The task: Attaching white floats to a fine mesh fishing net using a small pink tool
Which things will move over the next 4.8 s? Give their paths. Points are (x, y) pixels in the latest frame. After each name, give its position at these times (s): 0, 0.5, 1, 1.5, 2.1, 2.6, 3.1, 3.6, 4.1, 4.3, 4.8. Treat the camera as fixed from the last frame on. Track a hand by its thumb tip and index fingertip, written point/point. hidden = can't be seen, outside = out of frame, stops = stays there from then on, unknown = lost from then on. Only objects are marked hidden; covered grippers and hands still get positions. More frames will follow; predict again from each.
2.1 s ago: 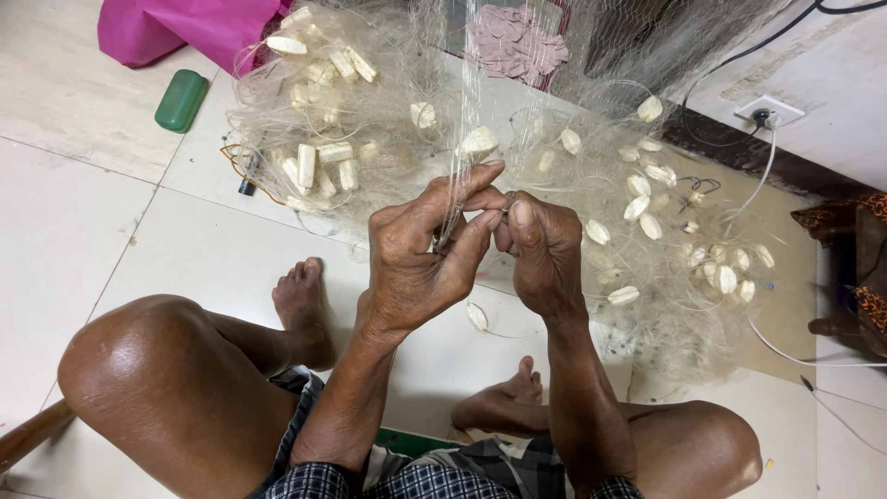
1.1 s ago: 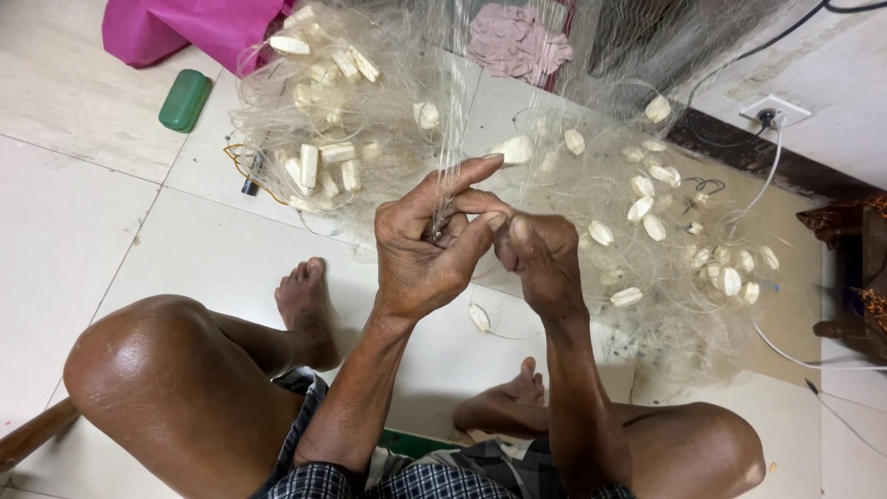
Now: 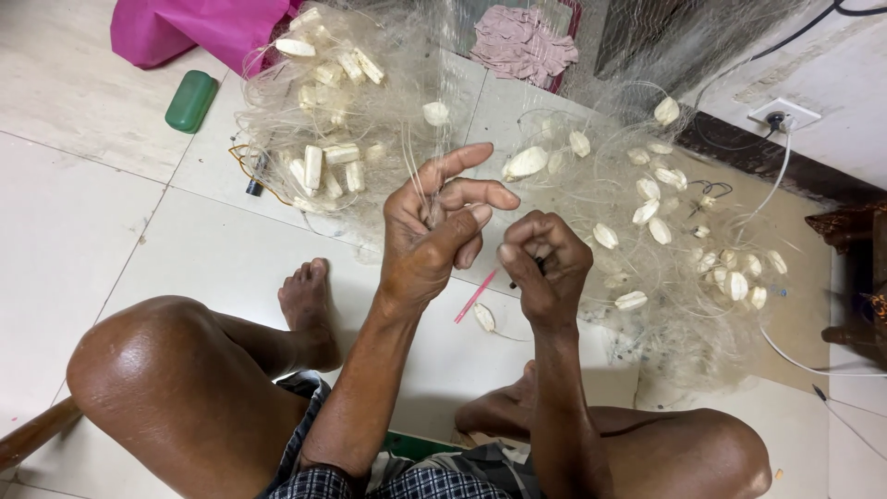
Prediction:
pink netting tool: (475, 297) (475, 297) (475, 297) (475, 297) (475, 297) (475, 297) (475, 297) (495, 276) (461, 285) (455, 290) (452, 318)
small dark-handled knife: (527, 273) (564, 245) (522, 257) (561, 258) (549, 263) (539, 264) (431, 373) (413, 370) stops
white oval float: (525, 164) (527, 168) (543, 172) (608, 194) (580, 200) (555, 169) (481, 167) (478, 161) (455, 163) (453, 171) (473, 180)
fine mesh fishing net: (443, 139) (459, 138) (456, 143) (452, 142) (450, 146) (444, 144) (437, 142) (429, 136) (402, 122) (398, 120) (425, 124)
left hand: (482, 206)/(481, 156) (479, 184)/(490, 163) (482, 190)/(487, 187) (464, 179)/(472, 183) (458, 185)/(463, 190) (450, 185)/(453, 189) (443, 174)/(447, 177) (437, 173)/(442, 173) (401, 164)/(414, 165) (399, 161)/(413, 163) (417, 162)/(441, 160)
right hand: (509, 241)/(513, 239) (563, 210)/(558, 217) (525, 212)/(501, 212) (573, 223)/(565, 225) (557, 229)/(548, 230) (553, 231)/(528, 215) (402, 339)/(402, 340) (477, 286)/(492, 290) (478, 298)/(482, 300) (479, 297)/(482, 297) (477, 316)/(483, 307)

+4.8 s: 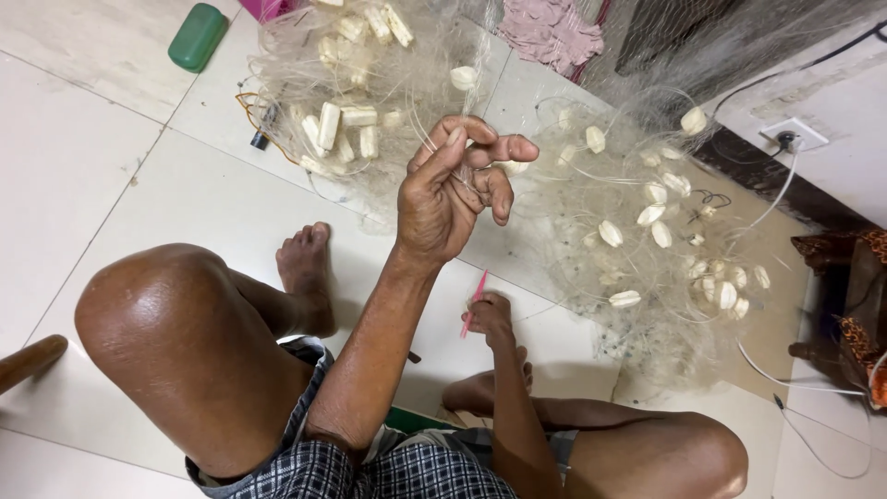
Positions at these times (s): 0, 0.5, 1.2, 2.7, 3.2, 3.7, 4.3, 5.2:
pink netting tool: (474, 304) (539, 305) (598, 235) (640, 237) (656, 234) (657, 228) (634, 230) (419, 292)
white oval float: (511, 162) (510, 151) (591, 169) (635, 215) (677, 224) (678, 217) (635, 196) (484, 135)
fine mesh fishing net: (471, 94) (480, 91) (520, 120) (477, 115) (483, 120) (473, 105) (455, 104) (439, 95)
left hand: (455, 134)/(481, 136) (456, 130)/(499, 122) (489, 160)/(537, 156) (434, 135)/(465, 133) (505, 177)/(505, 166) (458, 142)/(461, 150) (472, 148)/(490, 156) (434, 137)/(451, 133)
right hand: (471, 303)/(477, 296) (531, 323)/(526, 315) (578, 227)/(555, 223) (594, 230)/(582, 216) (634, 211)/(623, 217) (641, 201)/(631, 206) (628, 195)/(608, 152) (420, 295)/(418, 296)

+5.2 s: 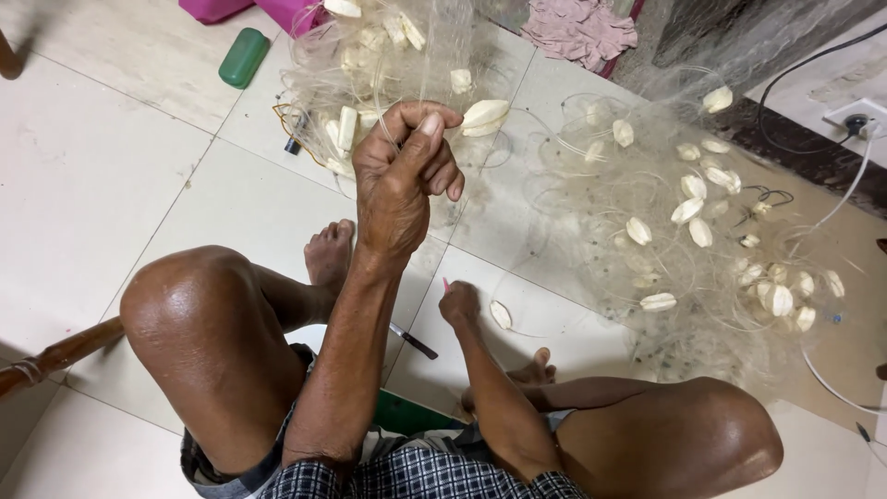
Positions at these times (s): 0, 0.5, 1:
pink netting tool: (448, 288) (465, 314) (465, 314)
white oval float: (484, 118) (470, 115) (462, 111)
fine mesh fishing net: (437, 80) (421, 54) (424, 51)
left hand: (433, 122)/(452, 118) (418, 126)/(430, 90) (422, 126)/(442, 85)
right hand: (449, 291)/(448, 293) (416, 324)/(425, 316) (419, 318)/(422, 315)

